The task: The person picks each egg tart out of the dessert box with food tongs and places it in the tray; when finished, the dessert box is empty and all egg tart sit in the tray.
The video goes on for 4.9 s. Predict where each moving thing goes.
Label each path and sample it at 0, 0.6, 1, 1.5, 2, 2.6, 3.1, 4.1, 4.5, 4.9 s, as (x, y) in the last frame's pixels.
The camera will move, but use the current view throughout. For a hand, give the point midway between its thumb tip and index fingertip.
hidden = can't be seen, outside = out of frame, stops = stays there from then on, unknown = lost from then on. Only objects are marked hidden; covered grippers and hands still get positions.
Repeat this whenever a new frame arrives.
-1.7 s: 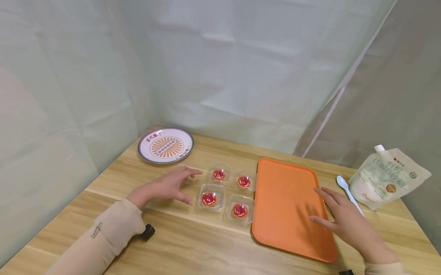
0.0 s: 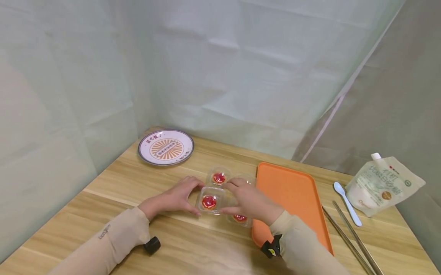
clear plastic clamshell dessert box: (209, 202) (209, 201) (208, 202) (208, 201) (209, 201) (210, 198) (213, 200) (213, 214) (209, 218) (208, 218)
left hand: (195, 201) (196, 201) (196, 202) (196, 201) (197, 200) (202, 194) (209, 196) (199, 216) (191, 228) (187, 232)
right hand: (213, 199) (198, 200) (195, 203) (196, 200) (197, 196) (207, 191) (216, 193) (214, 218) (204, 231) (200, 234)

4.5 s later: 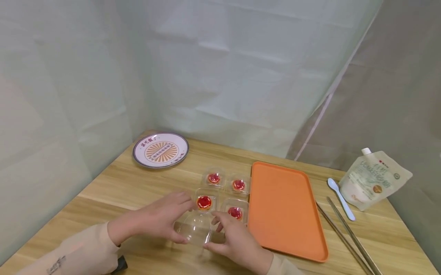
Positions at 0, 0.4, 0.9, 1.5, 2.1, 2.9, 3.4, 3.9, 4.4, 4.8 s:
clear plastic clamshell dessert box: (201, 215) (200, 216) (200, 217) (196, 231) stops
left hand: (185, 227) (182, 232) (182, 231) (191, 222) (211, 213) (218, 209) stops
right hand: (199, 230) (195, 234) (194, 235) (200, 234) (219, 219) (226, 209) (223, 210) (222, 209) (224, 208) (227, 205)

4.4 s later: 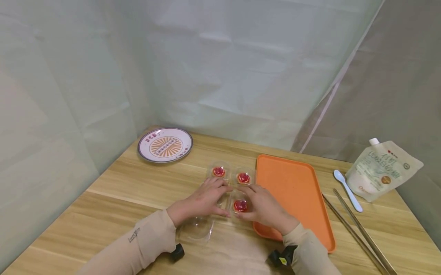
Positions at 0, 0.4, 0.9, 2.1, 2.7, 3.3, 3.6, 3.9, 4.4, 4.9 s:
clear plastic clamshell dessert box: (240, 205) (240, 204) (240, 201) (242, 205) (238, 214) (238, 219) (238, 222) stops
left hand: (224, 204) (225, 204) (227, 201) (234, 207) (226, 214) (220, 226) (218, 235) (216, 240) (217, 240) (219, 225)
right hand: (229, 201) (233, 198) (238, 195) (244, 202) (239, 212) (236, 227) (235, 237) (234, 241) (235, 241) (241, 231)

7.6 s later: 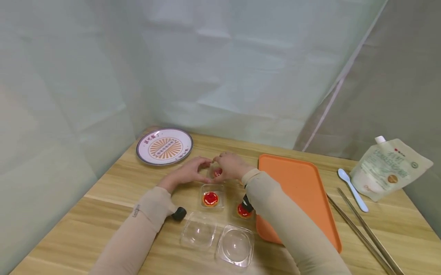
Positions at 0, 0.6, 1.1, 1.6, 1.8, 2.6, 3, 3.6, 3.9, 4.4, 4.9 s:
clear plastic clamshell dessert box: (216, 173) (220, 169) (220, 166) (221, 165) (221, 165) (221, 166) (221, 165) (220, 164) (220, 165) (233, 158) (233, 158)
left hand: (204, 171) (206, 171) (206, 171) (206, 171) (206, 171) (206, 171) (206, 171) (206, 170) (205, 167) (211, 163) (222, 168)
right hand: (205, 171) (208, 162) (220, 149) (222, 144) (221, 146) (222, 154) (222, 156) (221, 155) (222, 153) (224, 151) (231, 160)

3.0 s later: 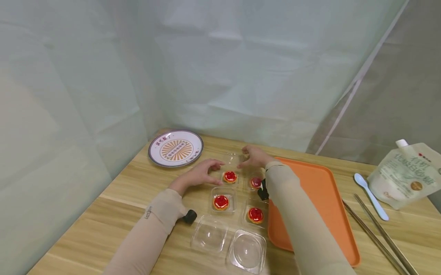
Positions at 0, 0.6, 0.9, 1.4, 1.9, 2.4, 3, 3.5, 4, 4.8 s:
clear plastic clamshell dessert box: (232, 169) (232, 169) (232, 169) (235, 156) stops
left hand: (216, 174) (216, 173) (215, 170) (222, 166) (232, 171) (240, 179) (242, 182) stops
right hand: (232, 158) (231, 158) (232, 156) (234, 154) (242, 163) (246, 178) (243, 181) (243, 180) (250, 172) (261, 158)

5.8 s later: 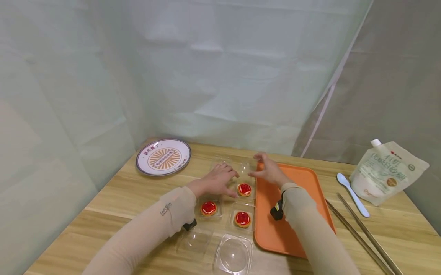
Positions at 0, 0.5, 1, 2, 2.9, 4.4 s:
left hand: (231, 188) (231, 188) (232, 186) (229, 185) (225, 208) (227, 215)
right hand: (244, 165) (246, 168) (246, 167) (243, 164) (267, 193) (347, 227)

